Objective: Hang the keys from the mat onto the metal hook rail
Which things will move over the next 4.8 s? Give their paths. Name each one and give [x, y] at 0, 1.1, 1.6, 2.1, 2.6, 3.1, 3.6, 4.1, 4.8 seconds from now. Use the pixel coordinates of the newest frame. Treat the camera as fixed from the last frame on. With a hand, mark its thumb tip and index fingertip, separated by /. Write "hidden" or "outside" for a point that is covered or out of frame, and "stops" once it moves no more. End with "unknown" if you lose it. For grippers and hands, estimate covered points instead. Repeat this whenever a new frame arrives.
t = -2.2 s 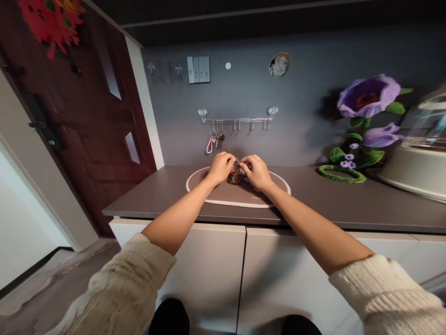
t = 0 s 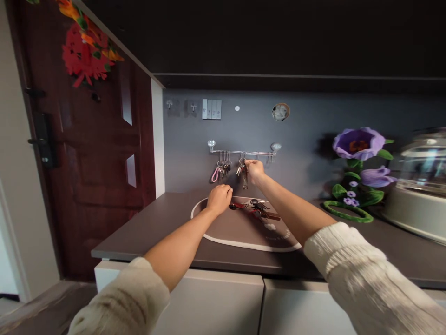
small black-headed key set: [233, 206] [233, 206] [233, 206] [233, 206] [233, 206] [230, 205] [231, 203] [234, 200] [239, 197]
left hand: [231, 189]/[231, 195] [229, 191]/[228, 195] [227, 190]/[228, 194] [228, 193]/[229, 194] [228, 203]/[232, 202] [228, 201]/[230, 202] [230, 194]/[233, 196] [232, 193]/[235, 194] [233, 193]/[236, 193]

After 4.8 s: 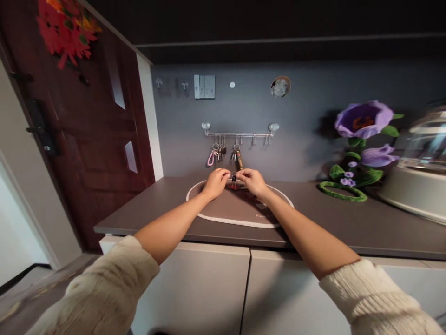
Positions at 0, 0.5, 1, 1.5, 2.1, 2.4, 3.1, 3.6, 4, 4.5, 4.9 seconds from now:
small black-headed key set: [233, 179] [249, 165] [247, 148] [242, 149] stops
left hand: [228, 175]/[231, 175] [232, 179]/[234, 181] [231, 179]/[234, 183] [231, 179]/[233, 183] [231, 179]/[233, 182] [232, 181]/[235, 184] [235, 184]/[237, 188] [251, 190]/[253, 190] [249, 193]/[250, 194] [241, 185]/[242, 187] [239, 180]/[239, 181]
right hand: [236, 174]/[236, 176] [248, 161]/[247, 163] [250, 145]/[249, 146] [246, 144]/[244, 145] [245, 148]/[244, 149] [244, 148]/[243, 149] [250, 156]/[248, 158] [264, 179]/[262, 178] [263, 182]/[260, 181] [260, 183]/[257, 182] [257, 185]/[254, 183]

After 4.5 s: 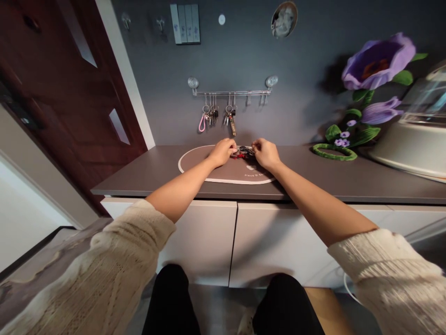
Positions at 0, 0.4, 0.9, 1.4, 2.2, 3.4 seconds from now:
keys with red strap: [238, 154] [238, 151] [234, 144] [238, 142] [239, 137] [243, 136]
left hand: [234, 149]/[235, 151] [233, 144]/[233, 145] [231, 136]/[230, 138] [235, 135]/[234, 133] [234, 134]/[233, 134] [241, 142]/[239, 142]
right hand: [254, 146]/[251, 146] [251, 148]/[248, 147] [241, 149]/[239, 150] [240, 145]/[237, 146] [248, 132]/[248, 135] [247, 119]/[245, 123]

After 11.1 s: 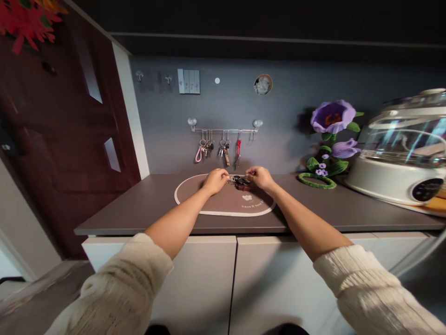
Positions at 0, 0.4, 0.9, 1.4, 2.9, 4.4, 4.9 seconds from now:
black key bunch with dark leather strap: [242, 183] [242, 183] [241, 182] [240, 180] [236, 173] [247, 146] [245, 150]
left hand: [227, 177]/[229, 178] [229, 179]/[230, 180] [229, 178]/[230, 179] [231, 173]/[232, 174] [233, 164]/[230, 165] [230, 168]/[230, 172] [230, 168]/[230, 172]
right hand: [246, 175]/[244, 175] [244, 178]/[241, 178] [244, 176]/[242, 177] [243, 168]/[243, 171] [235, 166]/[237, 168] [246, 137]/[248, 140] [247, 140]/[246, 142]

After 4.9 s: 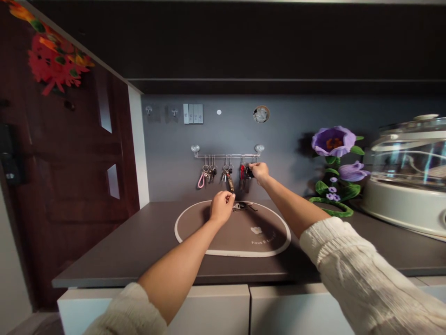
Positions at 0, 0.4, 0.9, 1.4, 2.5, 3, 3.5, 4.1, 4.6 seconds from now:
left hand: [233, 195]/[234, 200] [233, 195]/[234, 200] [231, 195]/[232, 199] [228, 194]/[229, 198] [230, 203]/[232, 202] [232, 200]/[234, 199] [233, 198]/[235, 199] [232, 192]/[232, 192] [237, 195]/[236, 195]

